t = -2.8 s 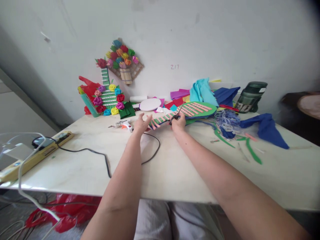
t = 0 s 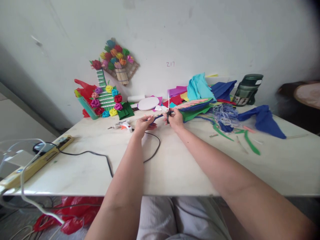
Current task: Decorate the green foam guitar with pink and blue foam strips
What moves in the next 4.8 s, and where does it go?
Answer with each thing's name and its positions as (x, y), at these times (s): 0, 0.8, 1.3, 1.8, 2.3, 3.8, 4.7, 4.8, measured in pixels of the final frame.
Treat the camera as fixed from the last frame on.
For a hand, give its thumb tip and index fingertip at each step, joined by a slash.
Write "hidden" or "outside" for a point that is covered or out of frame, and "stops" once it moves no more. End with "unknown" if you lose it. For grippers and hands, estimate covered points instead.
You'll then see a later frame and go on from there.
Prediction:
black-handled scissors: hidden (178, 124) (177, 124) (175, 123) (173, 122) (173, 121) (170, 121) (169, 121)

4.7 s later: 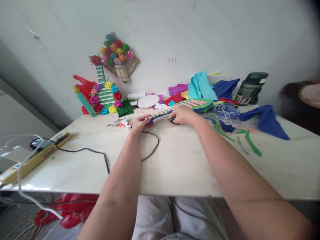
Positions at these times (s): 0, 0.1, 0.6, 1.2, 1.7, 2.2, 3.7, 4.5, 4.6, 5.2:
green foam guitar with pink strips: (188, 104) (188, 104) (189, 104) (195, 102) (191, 103) (191, 102) (189, 102) (189, 103) (189, 103) (187, 105)
black-handled scissors: (170, 119) (169, 119) (166, 119) (164, 115) (167, 115) (165, 116) (174, 118) (171, 118) (171, 118) (168, 119)
right hand: (173, 124)/(170, 120) (172, 124)/(169, 121) (168, 123)/(169, 122) (162, 120)/(168, 116) (165, 121)/(169, 119) (163, 123)/(167, 120) (177, 122)/(174, 119) (173, 121)/(170, 117) (173, 122)/(170, 117) (170, 125)/(168, 121)

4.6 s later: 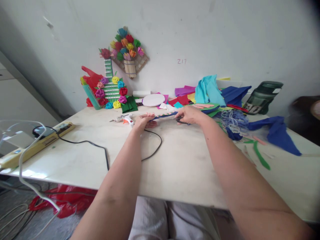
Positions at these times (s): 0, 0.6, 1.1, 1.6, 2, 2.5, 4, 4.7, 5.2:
right hand: (178, 123)/(175, 119) (175, 126)/(173, 123) (179, 124)/(177, 119) (179, 124)/(176, 119) (178, 124)/(176, 120) (182, 124)/(179, 119) (177, 123)/(175, 119) (181, 124)/(178, 119) (185, 124)/(182, 119)

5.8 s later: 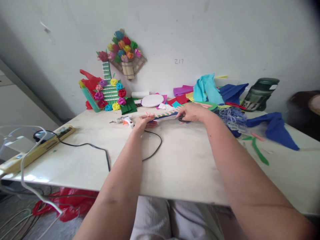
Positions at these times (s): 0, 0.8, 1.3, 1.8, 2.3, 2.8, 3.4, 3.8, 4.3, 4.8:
green foam guitar with pink strips: (199, 105) (194, 106) (193, 106) (193, 106) (192, 106) (195, 104) (193, 105) (193, 105) (193, 103) (194, 101)
left hand: (155, 117)/(154, 117) (154, 116)/(155, 117) (154, 116)/(155, 117) (155, 116)/(155, 117) (154, 116)/(155, 117) (154, 116)/(155, 117) (154, 116)/(155, 117) (154, 116)/(155, 117) (151, 119)/(159, 115) (154, 118)/(160, 113)
right hand: (182, 122)/(177, 118) (177, 122)/(173, 118) (175, 124)/(172, 119) (177, 124)/(174, 120) (178, 125)/(174, 120) (179, 124)/(176, 119) (176, 124)/(173, 119) (176, 124)/(173, 119) (182, 122)/(178, 118) (184, 121)/(180, 118)

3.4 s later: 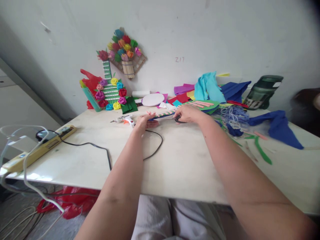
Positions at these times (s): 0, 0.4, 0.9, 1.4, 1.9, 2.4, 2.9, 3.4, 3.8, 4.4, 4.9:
green foam guitar with pink strips: (194, 104) (194, 104) (194, 101) (195, 100) (195, 100) (195, 100) (196, 101) (202, 102) (197, 103) (197, 103) (195, 104)
black-handled scissors: (174, 118) (175, 118) (180, 117) (182, 116) (181, 116) (180, 116) (180, 116) (182, 116) (177, 119) stops
right hand: (177, 123)/(174, 118) (177, 123)/(174, 118) (183, 121)/(179, 117) (185, 120)/(181, 117) (185, 120)/(180, 116) (185, 120)/(179, 117) (183, 120)/(179, 116) (184, 121)/(180, 117) (180, 123)/(175, 119) (177, 121)/(173, 116) (176, 122)/(173, 117)

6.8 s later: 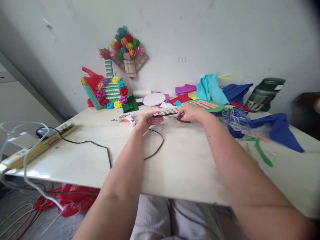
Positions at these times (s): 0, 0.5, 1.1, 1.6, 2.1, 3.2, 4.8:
left hand: (153, 114)/(160, 112) (152, 114)/(159, 112) (153, 114)/(160, 112) (152, 114)/(161, 112) (151, 115)/(161, 111) (151, 114)/(161, 111) (147, 115)/(145, 112)

